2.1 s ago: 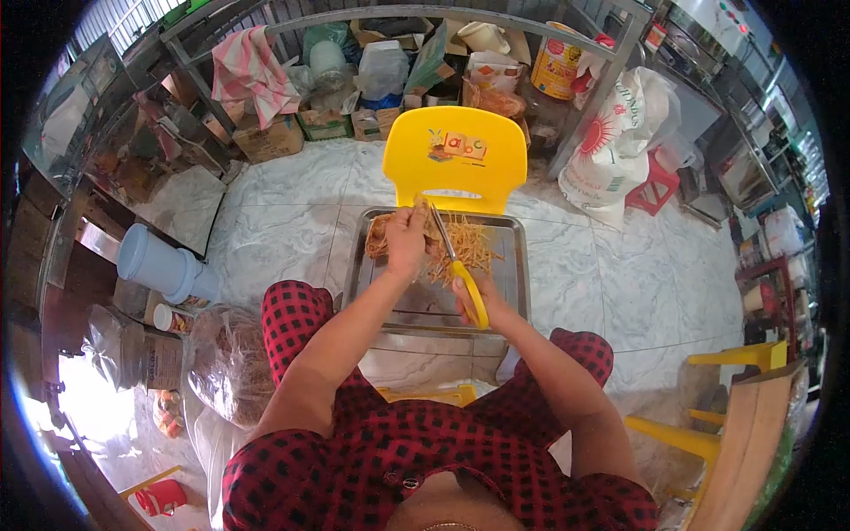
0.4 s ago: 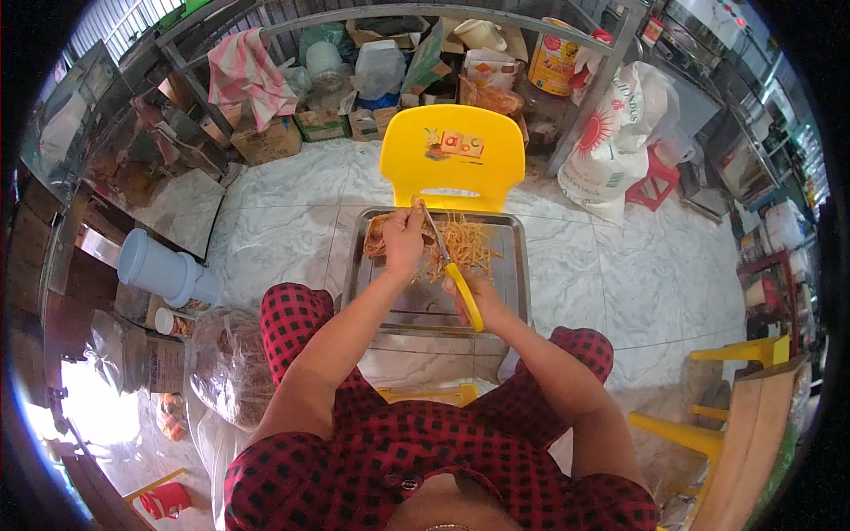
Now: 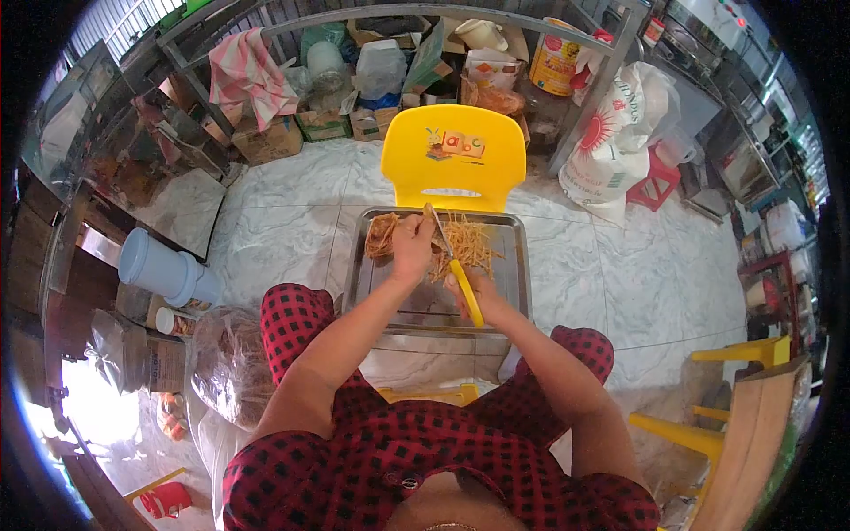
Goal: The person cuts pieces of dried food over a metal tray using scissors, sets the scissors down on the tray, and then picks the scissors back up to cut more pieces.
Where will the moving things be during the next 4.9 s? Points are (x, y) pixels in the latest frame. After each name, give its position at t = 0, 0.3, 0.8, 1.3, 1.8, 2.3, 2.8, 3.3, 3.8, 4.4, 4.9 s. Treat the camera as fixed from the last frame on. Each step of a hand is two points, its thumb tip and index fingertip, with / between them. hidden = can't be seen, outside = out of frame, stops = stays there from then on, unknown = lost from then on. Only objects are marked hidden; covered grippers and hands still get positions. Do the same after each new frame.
flat tan piece of dried food: (429, 220) (433, 223) (429, 221) (428, 223) (427, 221) (406, 208) (405, 210) (405, 209) (405, 207) (416, 211) (417, 212)
left hand: (425, 218)/(431, 226) (432, 224)/(437, 228) (430, 220)/(435, 228) (426, 224)/(429, 232) (425, 219)/(430, 228) (400, 197)/(406, 207) (396, 195)/(402, 206) (398, 197)/(404, 207) (402, 201)/(408, 209) (416, 204)/(418, 215) (415, 207)/(419, 214)

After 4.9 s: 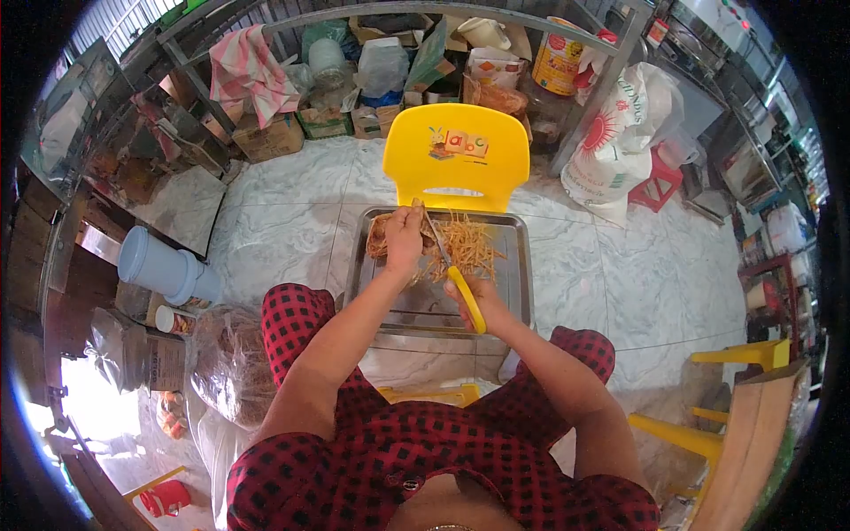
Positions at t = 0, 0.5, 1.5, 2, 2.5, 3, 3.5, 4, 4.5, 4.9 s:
yellow-handled scissors: (452, 269) (454, 269) (464, 283) (483, 291) stops
flat tan piece of dried food: (420, 212) (432, 220) (424, 235) (357, 231) (371, 250) (333, 243) (351, 238) (423, 297) (443, 297) (443, 297)
left hand: (417, 207)/(422, 215) (429, 217)/(433, 229) (419, 218)/(423, 222) (356, 219)/(355, 224) (371, 245)/(366, 251) (335, 234)/(333, 236) (347, 225)/(347, 227) (417, 287)/(420, 286) (338, 383)/(363, 332) (305, 416)/(333, 388)
right hand: (448, 284)/(449, 294) (449, 280)/(451, 292) (472, 294)/(485, 295) (521, 291)/(535, 282) (561, 306)/(580, 306) (571, 304)/(588, 307) (588, 310)/(597, 319) (591, 309)/(598, 316) (591, 309)/(598, 314) (586, 303)/(595, 311)

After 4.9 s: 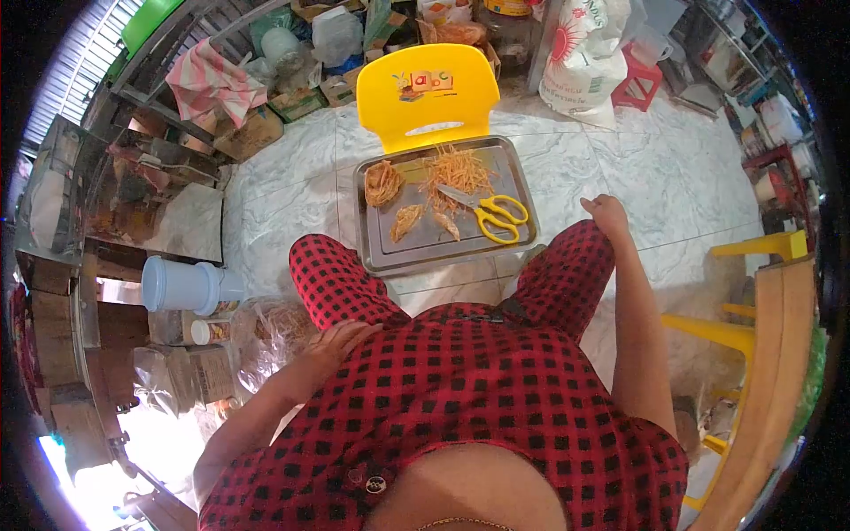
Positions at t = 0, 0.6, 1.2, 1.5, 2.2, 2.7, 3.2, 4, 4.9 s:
yellow-handled scissors: (482, 210) (482, 210) (482, 210) (482, 210) (482, 210) (482, 210) (482, 210) (480, 208) (479, 186)
flat tan piece of dried food: (446, 224) (446, 224) (446, 224) (446, 224) (446, 224) (446, 224) (446, 224) (443, 219) (420, 177)
left hand: (344, 365)/(363, 330) (350, 356)/(365, 316) (344, 375)/(361, 328) (354, 378)/(368, 317) (323, 355)/(331, 307) (338, 346)/(341, 300) (369, 298)/(357, 248) (453, 225)/(449, 214) (405, 173)/(400, 166)
right hand: (584, 200)/(596, 208) (587, 201)/(597, 208) (585, 200)/(595, 208) (587, 200)/(597, 209) (587, 202)/(598, 211) (588, 203)/(598, 209) (586, 202)/(598, 206) (501, 235)/(501, 217) (480, 214)/(479, 207)

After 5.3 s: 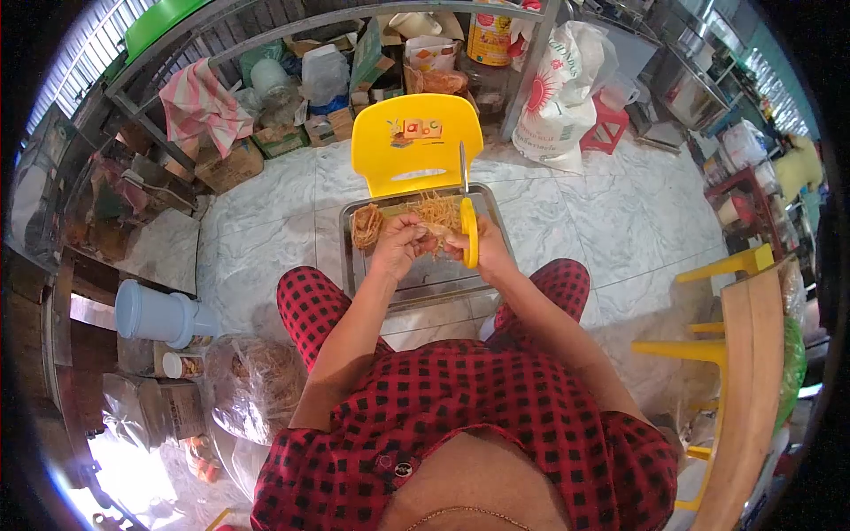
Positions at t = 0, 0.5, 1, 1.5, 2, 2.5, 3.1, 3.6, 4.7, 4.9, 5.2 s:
yellow-handled scissors: (467, 208) (436, 215) (447, 218) (466, 236) (458, 258) (451, 259) stops
flat tan piece of dried food: (436, 232) (427, 242) (429, 238) (405, 200) (403, 198) (406, 200) (408, 199) (410, 203) (413, 211) (421, 216) (422, 217)
left hand: (418, 228)/(417, 220) (427, 231)/(432, 238) (415, 224)/(418, 224) (409, 201)/(408, 197) (404, 203)/(408, 203) (409, 206)/(407, 202) (411, 205)/(411, 200) (408, 202)/(412, 208) (412, 208)/(417, 216) (424, 219)/(427, 226) (424, 220)/(428, 230)
right hand: (449, 236)/(457, 223) (442, 237)/(454, 212) (445, 236)/(458, 216) (477, 244)/(459, 250) (463, 272)/(454, 271) (456, 273)/(449, 276) (455, 276)/(457, 281) (449, 272)/(449, 279) (444, 276)/(446, 278) (445, 269)/(446, 272) (444, 272)/(445, 279)

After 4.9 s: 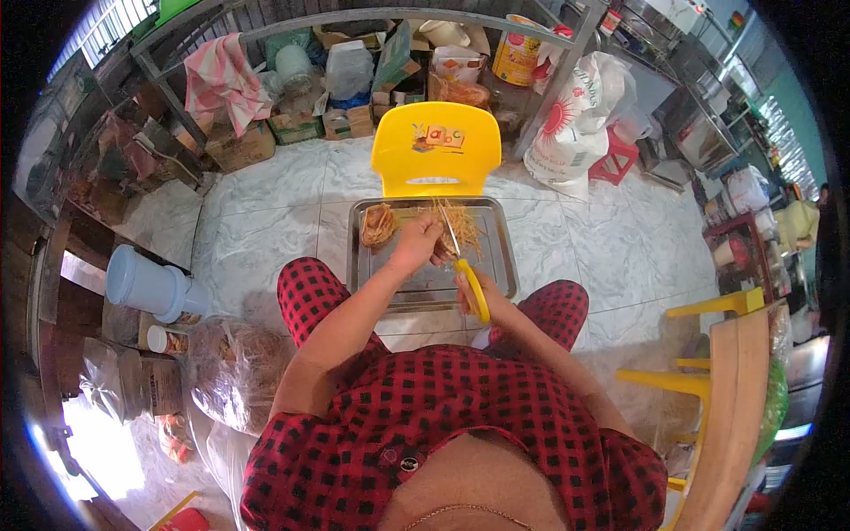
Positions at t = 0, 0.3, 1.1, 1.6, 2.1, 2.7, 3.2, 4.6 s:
yellow-handled scissors: (461, 264) (460, 265) (455, 271) (459, 270) (451, 247) (454, 235) (459, 227) (464, 239)
flat tan piece of dried food: (440, 220) (440, 221) (421, 206) (425, 209) (424, 211) (427, 211) (432, 215) (422, 203)
left hand: (441, 224)/(443, 232) (441, 226)/(443, 235) (418, 200)/(421, 209) (423, 206)/(427, 213) (421, 199)/(424, 206) (422, 202)/(426, 208) (428, 206)/(432, 212) (420, 194)/(424, 197)
right hand: (456, 275)/(454, 279) (455, 278)/(454, 286) (457, 282)/(453, 293) (458, 281)/(457, 291) (448, 252)/(447, 266) (451, 237)/(456, 257) (457, 230)/(463, 252) (465, 243)/(465, 262)

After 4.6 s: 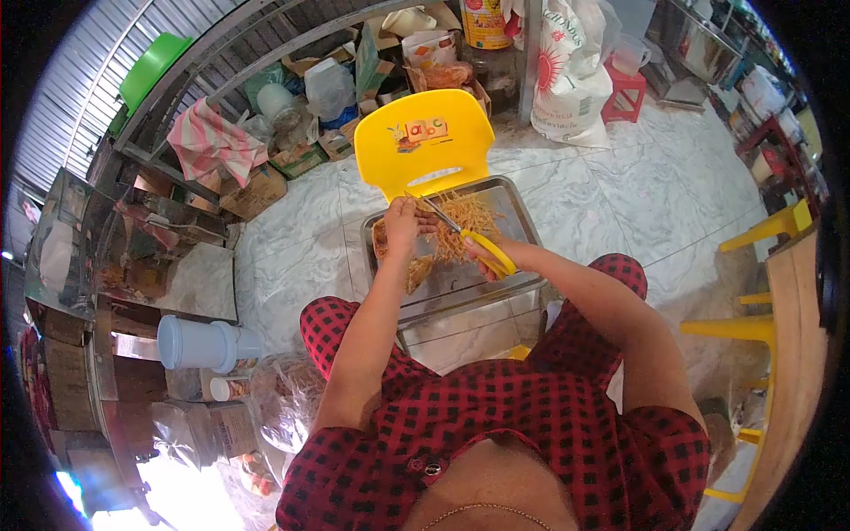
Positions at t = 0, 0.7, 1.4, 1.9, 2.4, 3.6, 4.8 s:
flat tan piece of dried food: (416, 207) (418, 207) (429, 211) (436, 213) (441, 216) (424, 210) (432, 213)
left hand: (411, 199)/(417, 201) (414, 198)/(420, 203) (425, 202)/(430, 210) (432, 209)/(438, 213) (439, 212)/(444, 216) (420, 200)/(425, 205) (430, 205)/(432, 213)

